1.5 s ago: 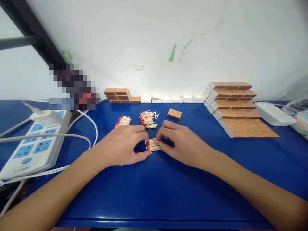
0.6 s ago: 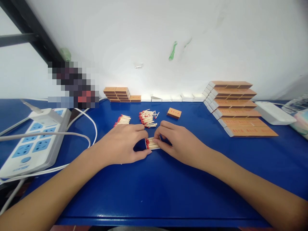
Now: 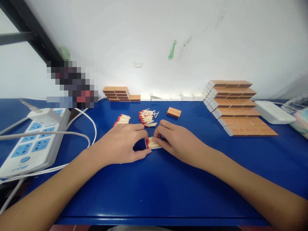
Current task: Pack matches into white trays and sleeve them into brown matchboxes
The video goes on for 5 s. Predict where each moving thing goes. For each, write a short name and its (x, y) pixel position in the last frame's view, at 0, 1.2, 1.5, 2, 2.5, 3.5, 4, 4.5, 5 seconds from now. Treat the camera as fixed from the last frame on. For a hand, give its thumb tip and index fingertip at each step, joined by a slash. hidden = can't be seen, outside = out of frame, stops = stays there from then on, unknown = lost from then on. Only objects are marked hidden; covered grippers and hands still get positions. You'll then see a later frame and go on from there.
right hand: (155, 138)/(158, 140) (159, 136)/(160, 139) (158, 137)/(160, 140) (158, 137)/(158, 140) (156, 139)/(159, 141) (155, 138)/(159, 139) (159, 139)/(157, 141) (162, 142)/(156, 147) (163, 142)/(155, 144)

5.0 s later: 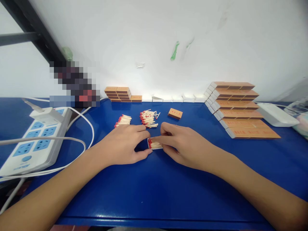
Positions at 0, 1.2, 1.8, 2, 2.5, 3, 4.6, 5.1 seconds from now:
white matchbox tray: (155, 144) (150, 126) (152, 126) (152, 126) (150, 139) hidden hidden hidden
brown matchbox sleeve: (175, 114) (166, 125) (168, 122) (168, 121) (159, 133) (164, 130) (230, 101) (229, 101)
left hand: (150, 148)/(146, 143) (149, 130)/(146, 126) (150, 132)/(150, 122) (150, 132)/(150, 122) (158, 153)/(156, 125) (161, 149)/(153, 126) (154, 139)/(157, 137) (154, 139)/(156, 139)
right hand: (164, 143)/(156, 145) (168, 133)/(165, 122) (169, 128)/(166, 118) (172, 129)/(165, 120) (163, 141)/(153, 125) (167, 139)/(158, 125) (235, 102)/(233, 97) (220, 101)/(235, 98)

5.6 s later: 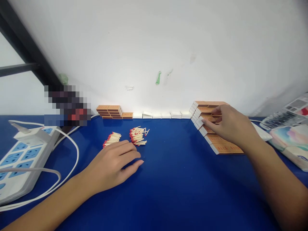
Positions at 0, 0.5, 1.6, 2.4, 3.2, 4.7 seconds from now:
white matchbox tray: (147, 116) (147, 116) (145, 115) (138, 162) (141, 157) (143, 162)
small bunch of red-tipped matches: hidden hidden hidden (143, 140) (152, 142) hidden
left hand: (139, 161)/(141, 160) (139, 161)/(141, 161) (136, 155)/(134, 155) (135, 171)/(132, 160) (139, 165)/(135, 158) (140, 168)/(137, 161)

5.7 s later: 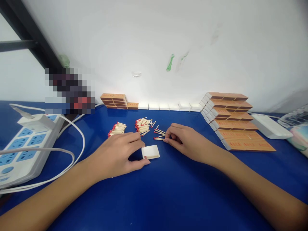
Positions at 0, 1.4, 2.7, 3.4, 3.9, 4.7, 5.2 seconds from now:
small bunch of red-tipped matches: hidden (162, 137) (163, 140) (152, 153) hidden hidden hidden
right hand: (166, 138)/(168, 142) (166, 137)/(165, 138) (166, 138)/(167, 140) (158, 145)/(158, 147) (167, 132)/(168, 134) (159, 131)/(160, 130) (163, 130)/(164, 131)

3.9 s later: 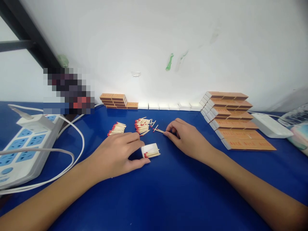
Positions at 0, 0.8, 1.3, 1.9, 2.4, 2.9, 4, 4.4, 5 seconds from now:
pair of red-tipped matches: (160, 131) (156, 128) (157, 129) (152, 142) hidden hidden hidden hidden hidden
small bunch of red-tipped matches: hidden hidden hidden hidden (147, 136) (153, 140) (155, 139) (150, 152) (150, 154)
right hand: (166, 132)/(168, 134) (158, 131)/(159, 130) (162, 130)/(163, 131) (158, 138)/(159, 141) (153, 135)/(149, 136) (157, 139)/(157, 142) (160, 137)/(161, 139) (156, 146)/(158, 149) (154, 149)/(152, 151)

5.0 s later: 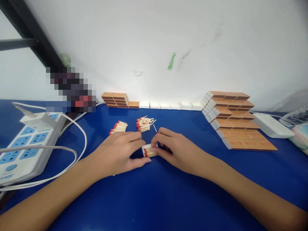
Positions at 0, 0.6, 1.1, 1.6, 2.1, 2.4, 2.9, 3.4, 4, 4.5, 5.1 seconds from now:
white matchbox tray: (151, 150) (153, 154) (154, 160) (153, 159) (152, 157) (152, 156) stops
small bunch of red-tipped matches: hidden hidden (147, 135) (148, 136) (157, 140) (160, 140) (158, 139) (158, 142) (151, 155) hidden hidden
red-tipped match: (155, 128) (155, 128) (155, 128) (155, 128) (155, 128) (155, 128) (155, 128) (155, 128) (155, 128) (155, 129) (161, 130)
left hand: (148, 156)/(144, 150) (150, 160)/(142, 154) (150, 165)/(145, 158) (149, 165)/(144, 158) (149, 163)/(143, 156) (149, 161)/(144, 155) (149, 161)/(143, 155) (148, 160)/(142, 155) (149, 160)/(140, 155) (148, 161)/(142, 154) (148, 161)/(143, 154)
right hand: (155, 148)/(154, 150) (154, 145)/(155, 148) (153, 136)/(150, 134) (152, 135)/(150, 134) (161, 139)/(166, 142) (167, 139)/(171, 143) (163, 140)/(165, 142) (164, 139)/(164, 143) (156, 148)/(156, 149) (165, 132)/(155, 130) (166, 127)/(161, 128)

